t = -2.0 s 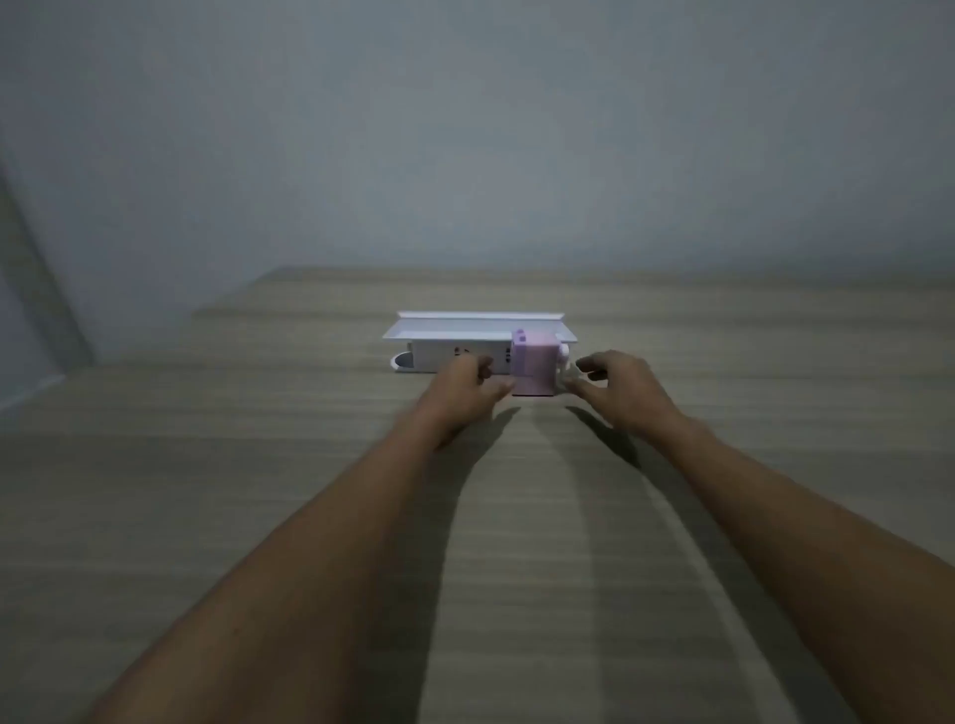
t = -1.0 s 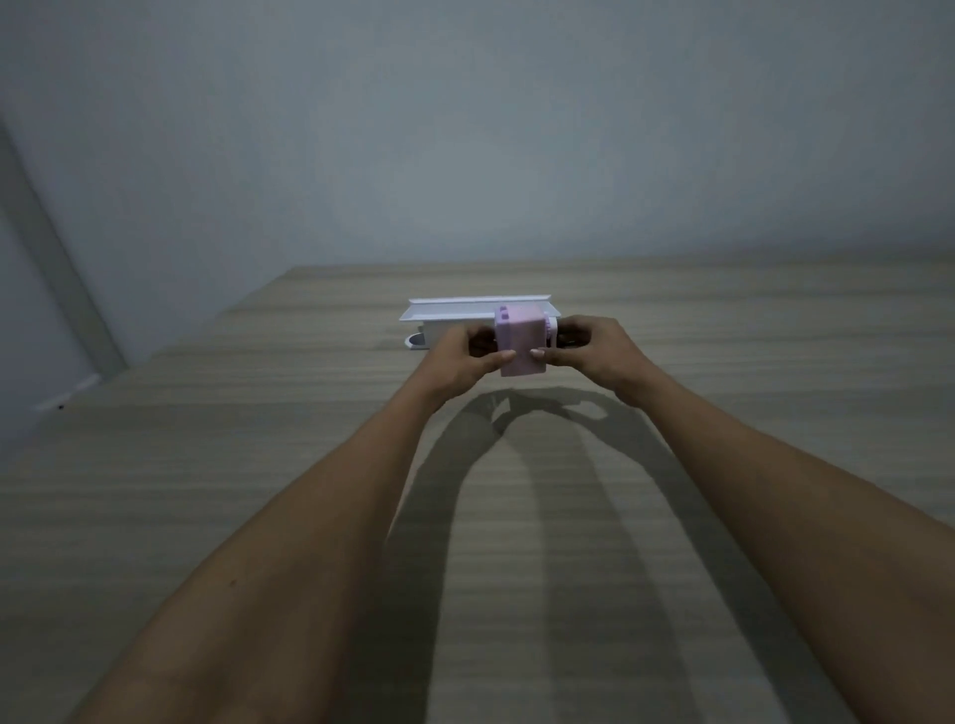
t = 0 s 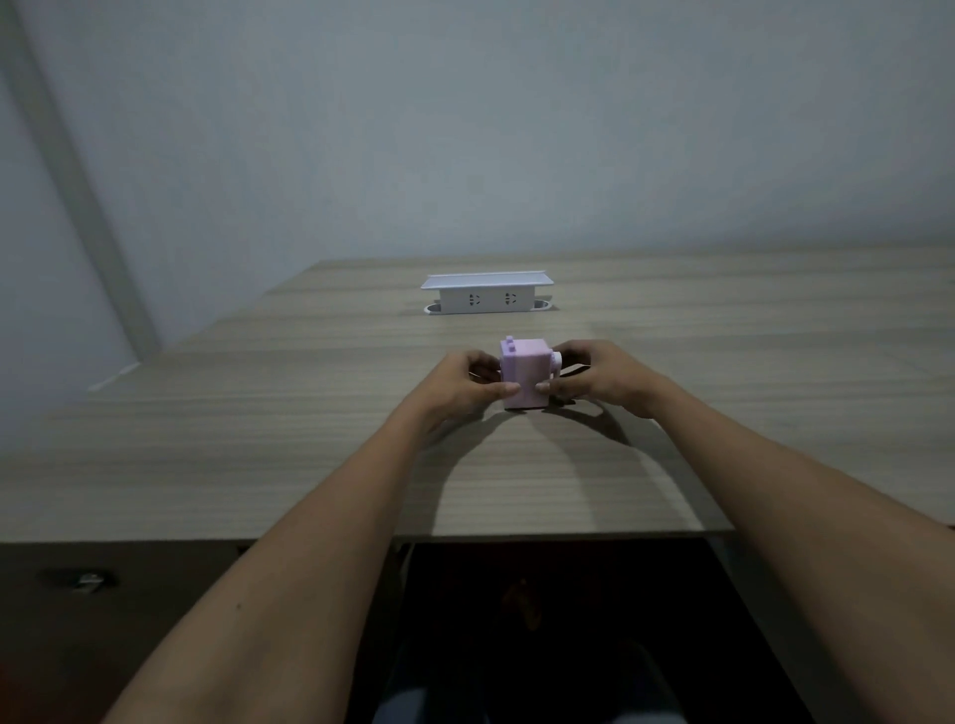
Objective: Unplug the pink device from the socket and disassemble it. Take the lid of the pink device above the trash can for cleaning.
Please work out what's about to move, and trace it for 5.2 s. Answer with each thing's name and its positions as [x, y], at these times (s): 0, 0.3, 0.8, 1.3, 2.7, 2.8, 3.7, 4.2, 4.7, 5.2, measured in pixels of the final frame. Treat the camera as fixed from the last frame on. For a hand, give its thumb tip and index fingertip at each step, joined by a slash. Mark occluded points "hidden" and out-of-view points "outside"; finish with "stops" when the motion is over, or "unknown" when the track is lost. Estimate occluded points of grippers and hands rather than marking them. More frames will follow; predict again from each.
pink translucent shavings tray: hidden hidden hidden [458, 369] outside outside outside outside outside outside
left hand: [516, 389]/[506, 373] [516, 402]/[502, 371] [504, 407]/[489, 372] [444, 389]/[437, 357] outside outside outside outside outside outside
right hand: [546, 393]/[543, 368] [545, 395]/[542, 368] [541, 399]/[537, 373] [539, 403]/[546, 357] outside outside outside outside unknown

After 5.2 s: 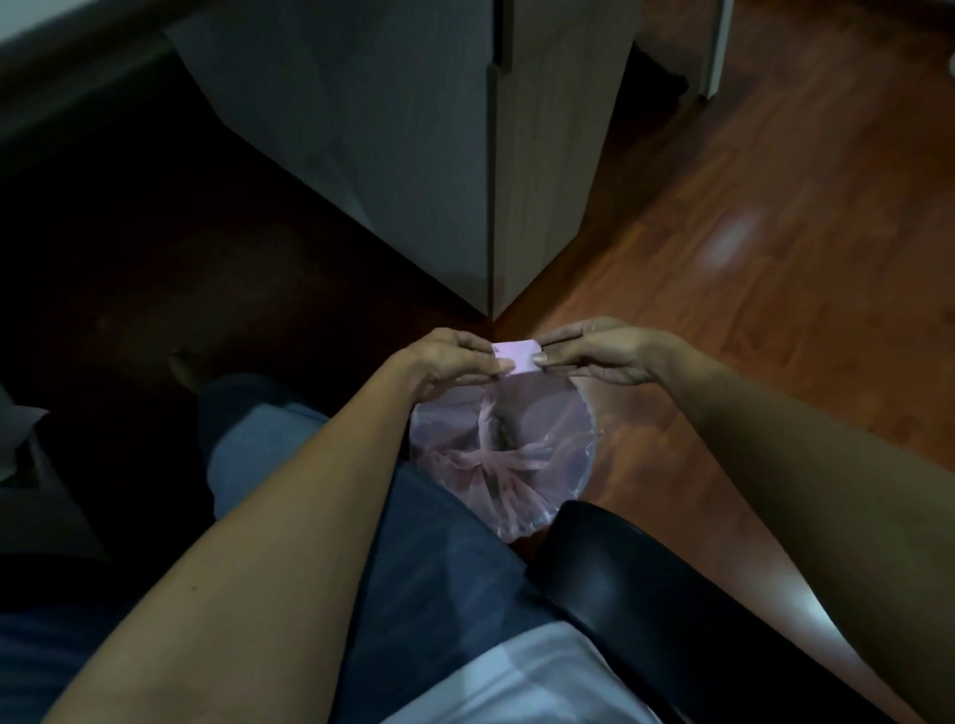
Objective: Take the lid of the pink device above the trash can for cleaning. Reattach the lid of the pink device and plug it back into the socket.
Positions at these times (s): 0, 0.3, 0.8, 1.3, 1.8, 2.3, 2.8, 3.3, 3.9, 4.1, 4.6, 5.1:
pink translucent shavings tray: [516, 357] [505, 312] [512, 113] outside hidden hidden outside outside hidden hidden hidden hidden
left hand: [505, 373]/[499, 359] [489, 339]/[481, 307] [491, 168]/[480, 108] outside unknown
right hand: [543, 371]/[528, 351] [531, 332]/[518, 306] [549, 161]/[537, 103] outside unknown

